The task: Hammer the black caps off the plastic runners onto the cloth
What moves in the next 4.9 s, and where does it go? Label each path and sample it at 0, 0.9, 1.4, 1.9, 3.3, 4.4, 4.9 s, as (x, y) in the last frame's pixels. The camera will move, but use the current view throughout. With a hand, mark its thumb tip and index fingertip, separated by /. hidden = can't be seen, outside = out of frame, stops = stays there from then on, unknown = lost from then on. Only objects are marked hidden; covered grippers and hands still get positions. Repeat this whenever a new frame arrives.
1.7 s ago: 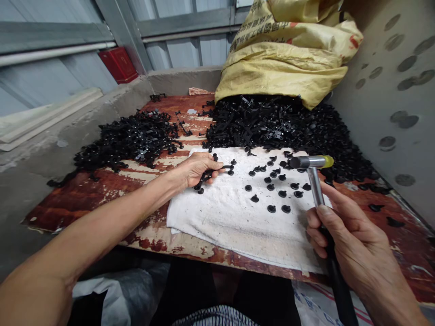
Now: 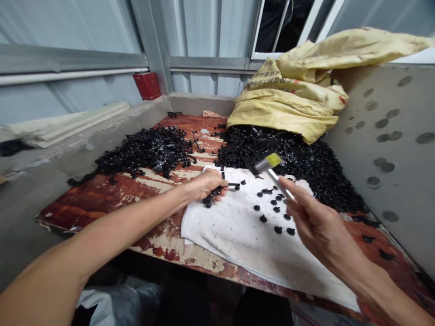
small mallet with yellow and black tips: (284, 190) (307, 207) (320, 217) (330, 219) (351, 238) (348, 237) (346, 237)
black plastic runner: hidden hidden hidden (253, 170) (312, 244) (255, 221) (251, 225)
left hand: (227, 181)/(222, 177) (225, 145)/(224, 147) (234, 154)/(232, 149) (260, 166)/(252, 164) (314, 233)/(300, 241) (264, 212)/(256, 220) (264, 217)/(251, 226)

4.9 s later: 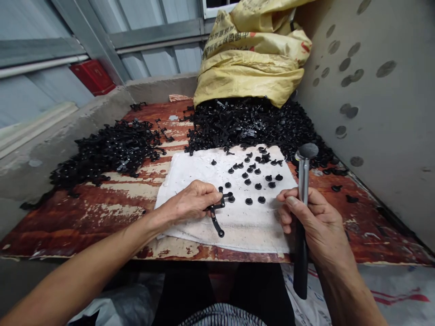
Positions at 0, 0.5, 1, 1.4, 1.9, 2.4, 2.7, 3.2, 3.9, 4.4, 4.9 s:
small mallet with yellow and black tips: (303, 196) (303, 195) (302, 195) (303, 195) (302, 195) (302, 194) (302, 194) (302, 194) (281, 209) (272, 208) (272, 211)
right hand: (287, 196)/(288, 197) (286, 196)/(288, 198) (287, 197)/(287, 199) (287, 196)/(286, 198) (287, 196)/(286, 198) (286, 196)/(286, 198) (285, 196)/(286, 197) (285, 196)/(287, 197) (287, 234)/(276, 193) (289, 233)/(270, 201) (289, 234)/(265, 202)

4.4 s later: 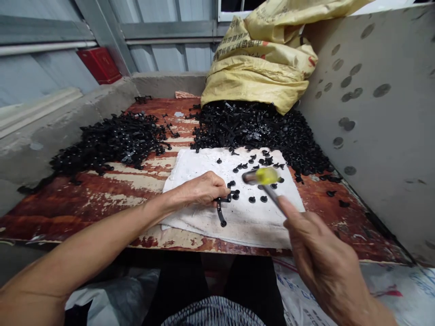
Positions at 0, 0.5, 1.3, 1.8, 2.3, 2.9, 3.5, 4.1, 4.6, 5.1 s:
small mallet with yellow and black tips: (279, 204) (279, 206) (256, 205) (261, 201) (299, 203) (303, 205) (303, 205) (304, 205) (304, 205) (280, 199)
black plastic runner: (220, 199) (223, 202) (230, 223) (221, 198) (220, 185) (222, 182) stops
left hand: (228, 195)/(219, 199) (229, 196)/(220, 202) (240, 207)/(229, 213) (227, 189)/(224, 188) (223, 178)/(223, 178) (226, 177)/(223, 176) stops
right hand: (292, 227)/(280, 196) (292, 228)/(274, 197) (250, 212)/(250, 223) (256, 208)/(253, 213) (286, 204)/(285, 208) (290, 207)/(287, 208) (289, 206)/(287, 207) (290, 207)/(286, 208) (290, 207)/(287, 207) (282, 211)/(272, 197)

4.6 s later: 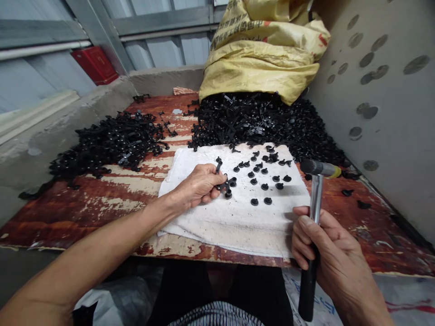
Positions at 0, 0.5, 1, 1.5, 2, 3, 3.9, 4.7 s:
small mallet with yellow and black tips: (315, 211) (287, 203) (275, 180) (258, 191) (262, 197) (296, 191) (281, 188) (233, 159)
black plastic runner: (221, 183) (222, 182) (222, 183) (220, 184) (214, 179) (207, 167) stops
left hand: (225, 178)/(221, 177) (224, 177)/(221, 175) (226, 177)/(221, 176) (225, 178)/(220, 178) (216, 173)/(216, 178) (210, 161)/(209, 169) stops
right hand: (298, 213)/(295, 212) (288, 218)/(277, 200) (292, 214)/(271, 175) (283, 218)/(259, 183) (282, 214)/(260, 189) (298, 205)/(294, 184) (285, 202)/(277, 180) (250, 168)/(231, 145)

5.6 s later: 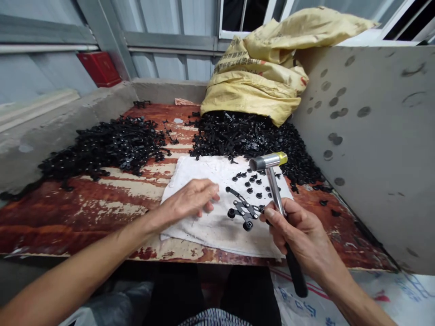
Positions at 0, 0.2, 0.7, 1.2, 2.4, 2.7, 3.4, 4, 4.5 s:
small mallet with yellow and black tips: (277, 197) (265, 211) (288, 224) (302, 224) (302, 225) (297, 225) (337, 221) (306, 214) (340, 224)
black plastic runner: (245, 209) (236, 220) (246, 222) (246, 215) stops
left hand: (224, 187)/(221, 198) (242, 209)/(232, 224) (253, 215)/(242, 224) (253, 211)/(241, 219) stops
right hand: (265, 206)/(268, 220) (256, 222)/(258, 233) (273, 231)/(267, 234) (290, 228)/(287, 232) (290, 228)/(287, 234) (294, 232)/(282, 227) (328, 246)/(333, 210) (315, 241)/(304, 206) (329, 245)/(336, 208)

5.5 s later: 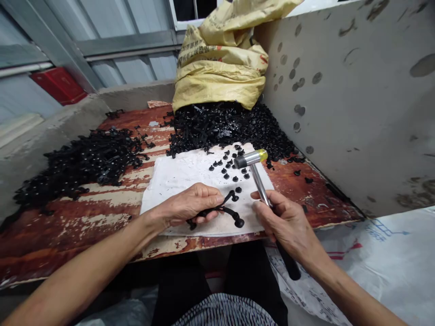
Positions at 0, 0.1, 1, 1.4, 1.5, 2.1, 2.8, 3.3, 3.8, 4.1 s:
small mallet with yellow and black tips: (262, 191) (256, 195) (266, 201) (263, 194) (263, 195) (265, 198) (264, 206) (263, 204) (264, 209) (262, 206)
black plastic runner: (219, 208) (219, 216) (177, 196) (149, 171) (166, 187) (203, 207) (237, 227) (236, 228) (239, 232) (237, 228)
left hand: (229, 198)/(215, 212) (230, 204)/(215, 220) (176, 182)/(166, 196) (152, 156)/(151, 173) (172, 173)/(169, 190) (212, 195)/(204, 213) (242, 218)/(230, 231) (243, 216)/(230, 231) (243, 220)/(233, 235) (243, 216)/(230, 231)
right hand: (255, 200)/(250, 200) (247, 205)/(243, 205) (250, 209)/(252, 210) (250, 202)/(250, 204) (250, 201)/(251, 203) (248, 203)/(250, 204) (247, 212)/(250, 215) (249, 213)/(250, 215) (251, 215)/(251, 220) (250, 214)/(248, 217)

